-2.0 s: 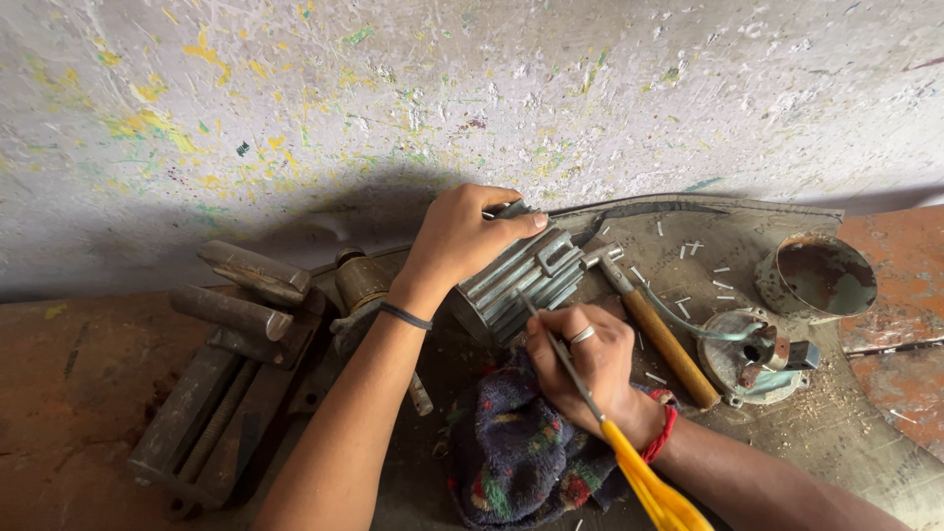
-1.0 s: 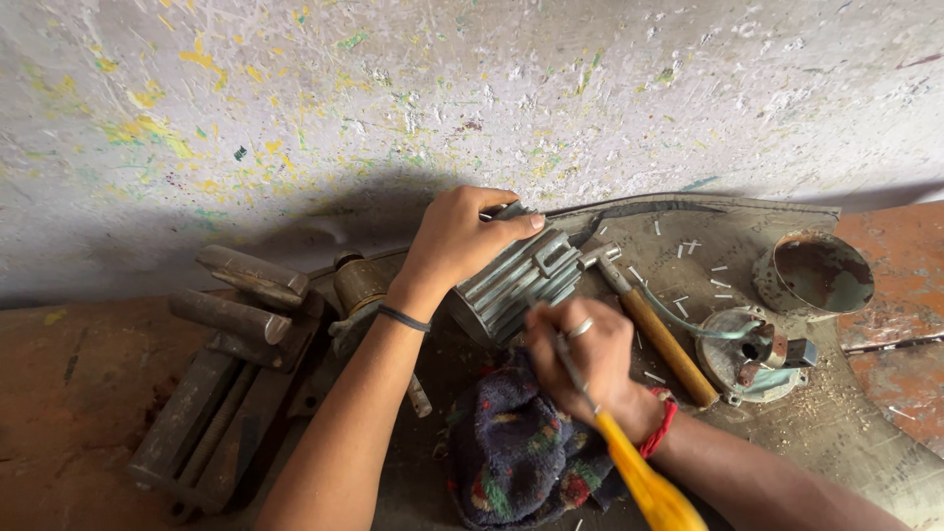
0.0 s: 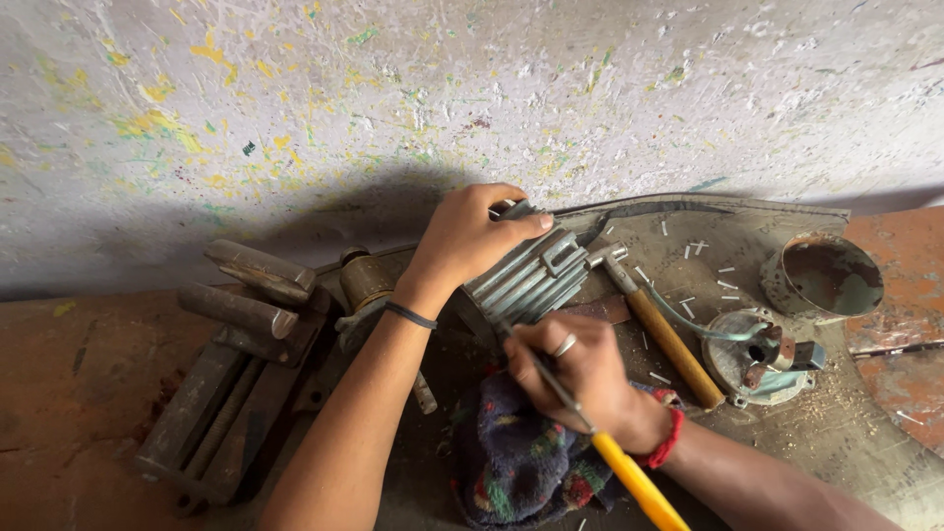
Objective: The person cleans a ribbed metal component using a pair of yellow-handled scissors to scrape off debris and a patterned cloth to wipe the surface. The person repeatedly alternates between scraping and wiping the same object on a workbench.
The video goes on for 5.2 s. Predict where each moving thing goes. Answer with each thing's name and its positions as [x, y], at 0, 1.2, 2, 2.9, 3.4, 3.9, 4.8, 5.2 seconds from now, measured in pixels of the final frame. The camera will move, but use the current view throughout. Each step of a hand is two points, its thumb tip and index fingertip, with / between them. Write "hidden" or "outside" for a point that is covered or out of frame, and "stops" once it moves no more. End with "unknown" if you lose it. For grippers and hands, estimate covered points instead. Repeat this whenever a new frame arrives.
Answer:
yellow-handled scissors: [605, 442] [713, 339] [712, 347] [687, 384] [700, 338] [679, 389] [782, 314] [669, 244]
left hand: [547, 226]/[521, 201] [574, 254]/[551, 229] [576, 253]/[553, 229] [573, 255]/[553, 230] [573, 255]/[553, 231] [571, 256]/[550, 230] [567, 246]/[545, 219] [550, 217]/[538, 206]
right hand: [522, 340]/[531, 342] [583, 306]/[582, 320] [579, 306]/[577, 311] [569, 312]/[570, 320] [561, 314]/[563, 330] [550, 335]/[552, 344] [680, 259]/[665, 249] [732, 281]/[724, 280]

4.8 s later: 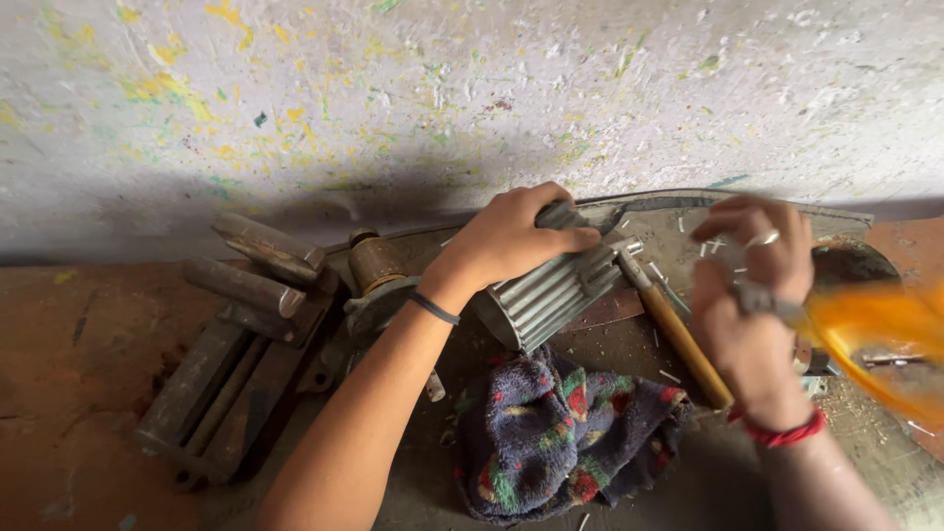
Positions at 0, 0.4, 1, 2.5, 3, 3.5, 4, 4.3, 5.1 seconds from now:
yellow-handled scissors: [819, 319] [692, 241] [660, 262] stops
dark patterned cloth: [553, 434] [553, 434] [565, 425] [555, 354] [578, 369] [575, 409] [590, 369] [584, 360] [587, 368]
left hand: [591, 240]/[567, 211] [574, 209]/[559, 197] stops
right hand: [711, 257]/[695, 247] [756, 282]/[746, 280] [590, 362]/[595, 349] [539, 335]/[573, 281] [591, 308]/[581, 288] [572, 323]/[570, 313] [590, 302]/[595, 263] [559, 323]/[559, 296] [519, 372]/[510, 355]

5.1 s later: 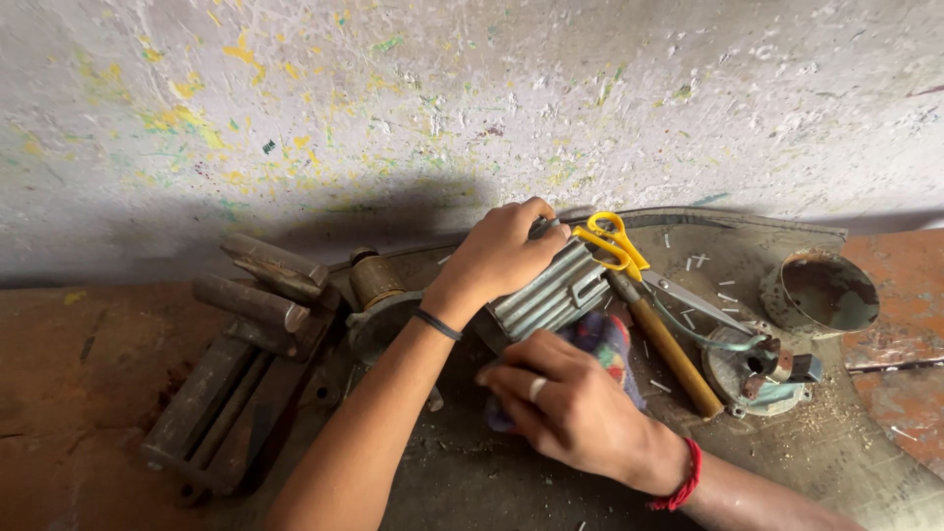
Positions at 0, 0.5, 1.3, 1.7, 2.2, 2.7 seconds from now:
yellow-handled scissors: [642, 273] [642, 273] [665, 245] [803, 284] [720, 355] [668, 423]
dark patterned cloth: [578, 366] [562, 408] [588, 398] stops
right hand: [517, 377]/[508, 361] [550, 413]/[537, 403] [703, 273]/[698, 268] [686, 283]/[665, 274] [603, 325]/[595, 321] [568, 333]/[574, 327]

